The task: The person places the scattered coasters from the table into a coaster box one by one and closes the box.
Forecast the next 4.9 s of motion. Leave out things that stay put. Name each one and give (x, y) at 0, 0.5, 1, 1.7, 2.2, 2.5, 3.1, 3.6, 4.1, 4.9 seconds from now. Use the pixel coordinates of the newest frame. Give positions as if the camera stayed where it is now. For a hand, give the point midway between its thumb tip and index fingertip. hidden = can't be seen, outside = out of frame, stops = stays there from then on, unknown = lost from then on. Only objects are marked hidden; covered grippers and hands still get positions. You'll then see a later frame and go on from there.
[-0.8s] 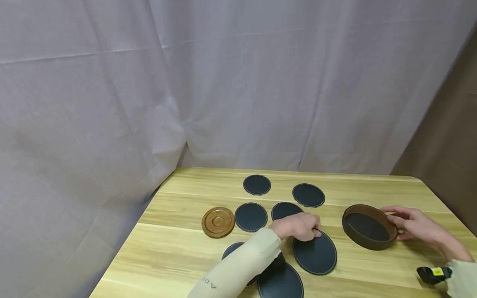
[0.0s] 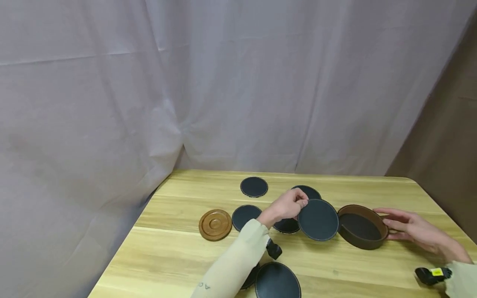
round black coaster: (318, 220) (320, 205) (324, 202) (339, 207) (351, 210) (354, 213) (356, 220) (360, 223) (358, 228) (358, 228)
left hand: (316, 201) (312, 193) (315, 194) (332, 198) (340, 203) (342, 207) (345, 212) (347, 223) (344, 219) (336, 233)

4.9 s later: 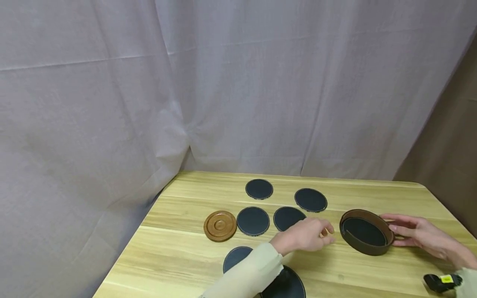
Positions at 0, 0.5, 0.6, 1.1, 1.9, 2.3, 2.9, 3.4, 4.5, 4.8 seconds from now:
round black coaster: (284, 286) (284, 286) (284, 286) (284, 286) (281, 283) (283, 283) (293, 281) (319, 261) (333, 212) (341, 209)
left hand: (341, 236) (331, 254) (328, 258) (307, 264) (291, 273) (292, 272) (303, 257) (315, 235) (323, 203) (329, 202)

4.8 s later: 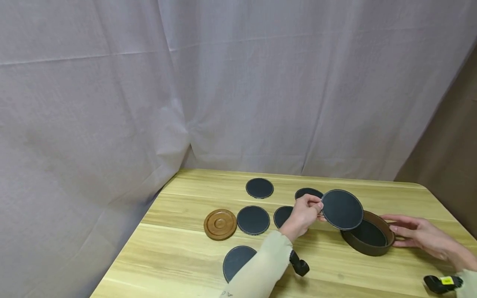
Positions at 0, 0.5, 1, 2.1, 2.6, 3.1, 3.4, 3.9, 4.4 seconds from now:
round black coaster: (342, 209) (355, 215) (363, 218) (369, 230) (365, 233) stops
left hand: (330, 202) (342, 209) (350, 213) (358, 222) (363, 223) (349, 220) (331, 217) (302, 220) (283, 226)

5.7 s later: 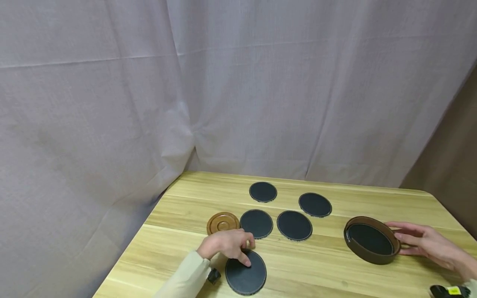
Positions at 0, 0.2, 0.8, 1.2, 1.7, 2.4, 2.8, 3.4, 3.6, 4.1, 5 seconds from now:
round black coaster: (246, 272) (246, 272) (246, 273) (245, 270) (249, 265) (272, 256) (289, 248) (310, 243) (317, 239) (328, 224) (341, 216)
left hand: (259, 255) (259, 257) (257, 258) (258, 255) (262, 245) (280, 237) (292, 229) (310, 223) (314, 221) (321, 208) (331, 205)

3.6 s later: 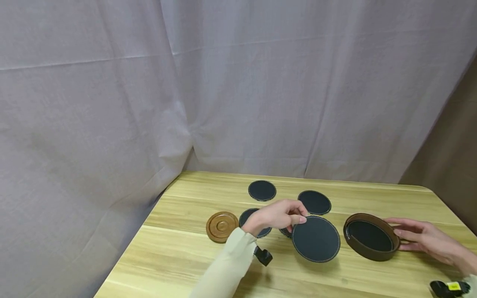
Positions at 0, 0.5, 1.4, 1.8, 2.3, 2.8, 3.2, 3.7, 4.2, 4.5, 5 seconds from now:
round black coaster: (316, 238) (327, 223) (341, 214) (348, 216) (358, 221) (367, 228) (372, 232) (371, 237) stops
left hand: (313, 219) (320, 207) (330, 203) (337, 206) (346, 213) (357, 220) (359, 227) (359, 228) (343, 220) (332, 219) (315, 212)

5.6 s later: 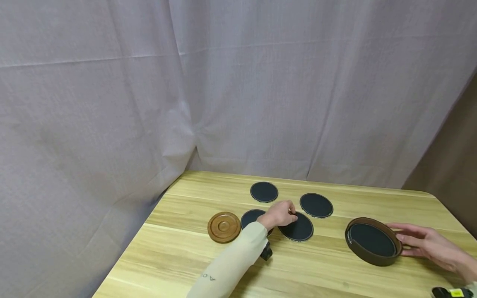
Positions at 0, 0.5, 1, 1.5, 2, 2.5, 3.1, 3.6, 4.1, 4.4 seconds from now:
round black coaster: (297, 227) (296, 226) (295, 226) (295, 224) (297, 222) (300, 221) (314, 222) (328, 218) (342, 214) (350, 215)
left hand: (302, 215) (296, 219) (297, 217) (295, 211) (298, 207) (304, 204) (316, 206) (323, 202) (333, 202) (340, 205)

